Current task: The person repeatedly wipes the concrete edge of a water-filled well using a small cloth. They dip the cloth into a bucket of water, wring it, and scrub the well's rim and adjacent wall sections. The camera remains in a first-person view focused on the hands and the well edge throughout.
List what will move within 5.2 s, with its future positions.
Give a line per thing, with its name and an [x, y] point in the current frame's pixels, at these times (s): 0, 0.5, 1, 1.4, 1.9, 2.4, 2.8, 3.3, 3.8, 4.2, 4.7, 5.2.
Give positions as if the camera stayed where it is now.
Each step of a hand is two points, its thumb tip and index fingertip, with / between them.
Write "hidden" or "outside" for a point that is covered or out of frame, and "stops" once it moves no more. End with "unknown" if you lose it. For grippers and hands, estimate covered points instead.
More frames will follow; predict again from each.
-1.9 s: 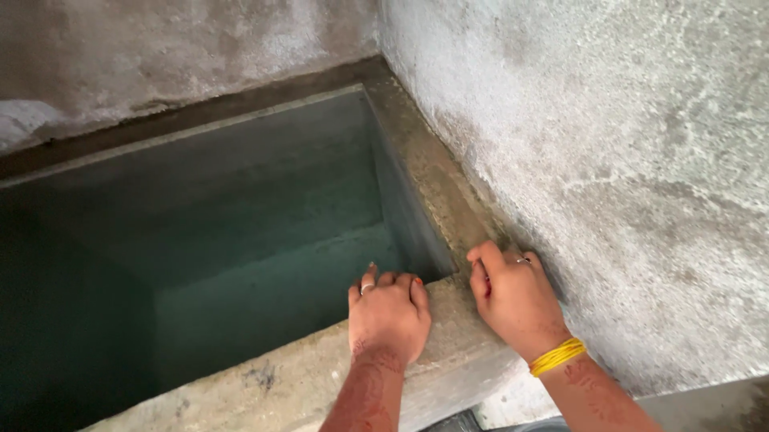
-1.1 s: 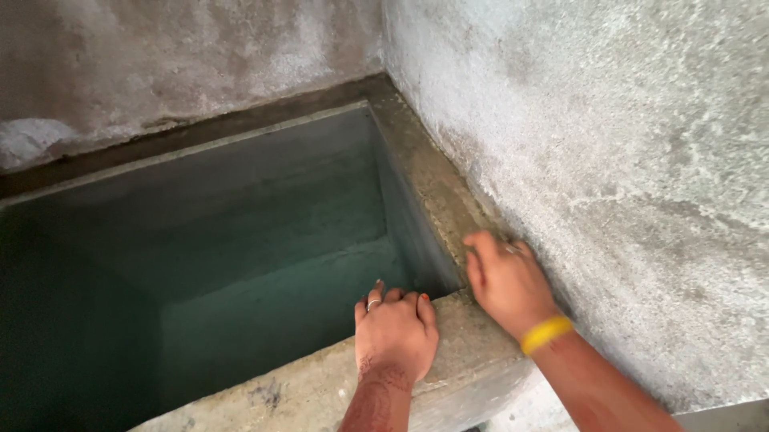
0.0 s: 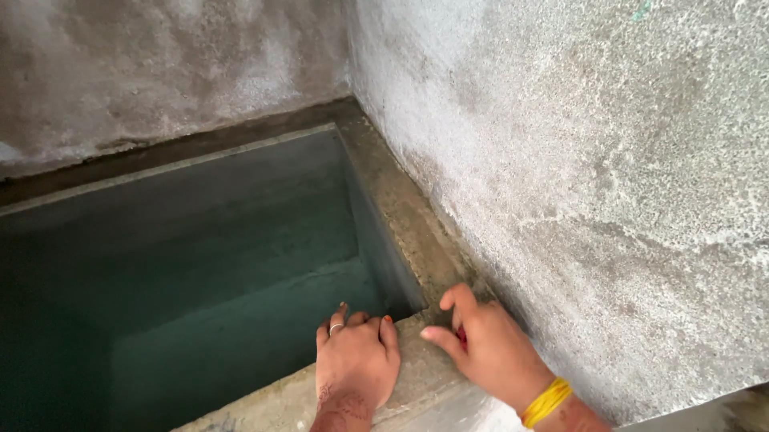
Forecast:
small red and dark purple patterned cloth: [464, 334] [414, 224] [448, 298] [433, 233] [443, 261] [435, 235] [429, 214] [455, 257] [462, 338] [429, 257] [399, 318] [404, 318]
left hand: [386, 322]/[381, 330] [386, 321]/[380, 332] [386, 319]/[377, 333] [388, 321]/[385, 319] [386, 307]/[355, 268] [385, 314]/[360, 276] [385, 314]/[361, 276] [384, 318]/[360, 286] [386, 334]/[365, 297] [394, 336]/[376, 310] [391, 315]/[384, 300] [394, 325]/[393, 305]
right hand: [428, 328]/[446, 299] [413, 258]/[407, 230] [444, 283]/[438, 277] [429, 250]/[426, 244] [455, 267]/[440, 261] [448, 265]/[444, 263] [437, 236]/[428, 226] [447, 279]/[443, 267] [457, 347]/[462, 334] [452, 264]/[430, 234] [420, 288]/[418, 282] [412, 314]/[411, 307]

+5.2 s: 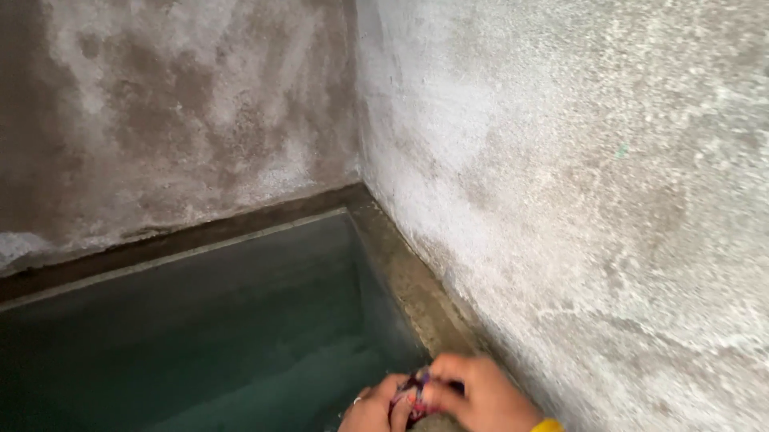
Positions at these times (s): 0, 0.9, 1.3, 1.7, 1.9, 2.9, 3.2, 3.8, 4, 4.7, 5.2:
small red and dark purple patterned cloth: [418, 394] [476, 298] [476, 355] [476, 357] [482, 342] [454, 296] [444, 305] [471, 299] [412, 259] [489, 375] outside
left hand: [406, 400]/[404, 378] [389, 402]/[392, 388] [394, 403]/[384, 374] [399, 404]/[388, 371] [398, 405]/[387, 373] [393, 402]/[383, 374] [388, 404]/[380, 378] [385, 407]/[376, 383] [381, 405]/[375, 384] [385, 407]/[370, 384] outside
right hand: [428, 391]/[427, 382] [499, 315]/[485, 294] [453, 395]/[454, 356] [440, 319]/[429, 306] [429, 321]/[435, 308] [414, 285]/[414, 274] [415, 310]/[416, 297] [422, 288]/[420, 279] [398, 284]/[399, 267] [472, 392]/[471, 379] outside

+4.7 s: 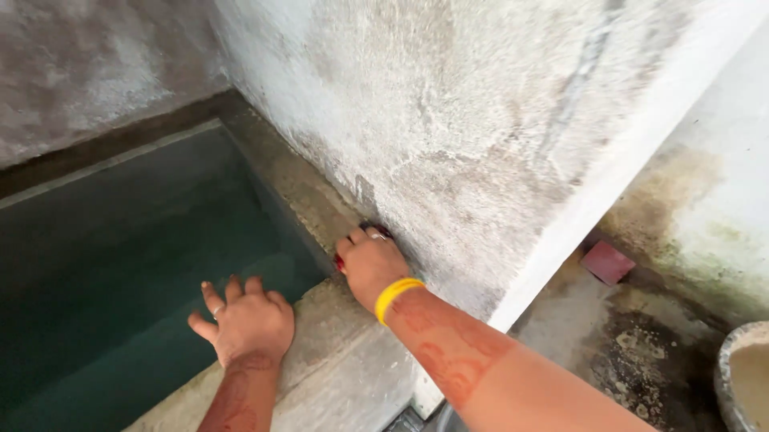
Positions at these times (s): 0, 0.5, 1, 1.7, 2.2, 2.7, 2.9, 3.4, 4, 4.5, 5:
small red and dark purple patterned cloth: [361, 246] [385, 296] [381, 283] [333, 272] [328, 288] [328, 293] [273, 359] hidden hidden outside [170, 418]
left hand: [270, 295]/[254, 281] [281, 365]/[249, 329] [286, 375]/[219, 360] [272, 348]/[188, 350] [286, 354]/[204, 356] [266, 353]/[191, 360] [252, 348]/[192, 358] [320, 307]/[292, 297] [230, 356]/[194, 357] outside [172, 420]/[149, 401]
right hand: [346, 263]/[345, 254] [368, 316]/[386, 286] [365, 294]/[373, 287] [329, 292]/[327, 263] [325, 303]/[322, 284] [325, 307]/[320, 292] [259, 352]/[271, 330] [331, 269]/[342, 266] [330, 264]/[335, 262] [335, 270]/[334, 267] [217, 348]/[248, 308]

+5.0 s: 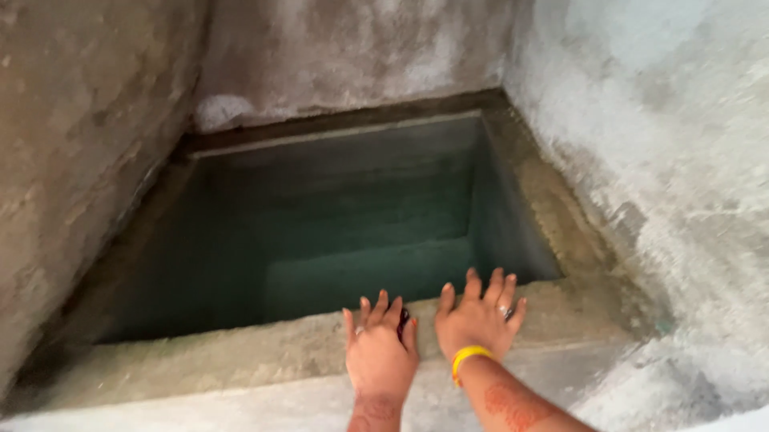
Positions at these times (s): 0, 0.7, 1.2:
small red and dark purple patterned cloth: [401, 319] [348, 332] hidden
left hand: [404, 321]/[392, 301] [351, 328]/[341, 316] [241, 347]/[236, 342]

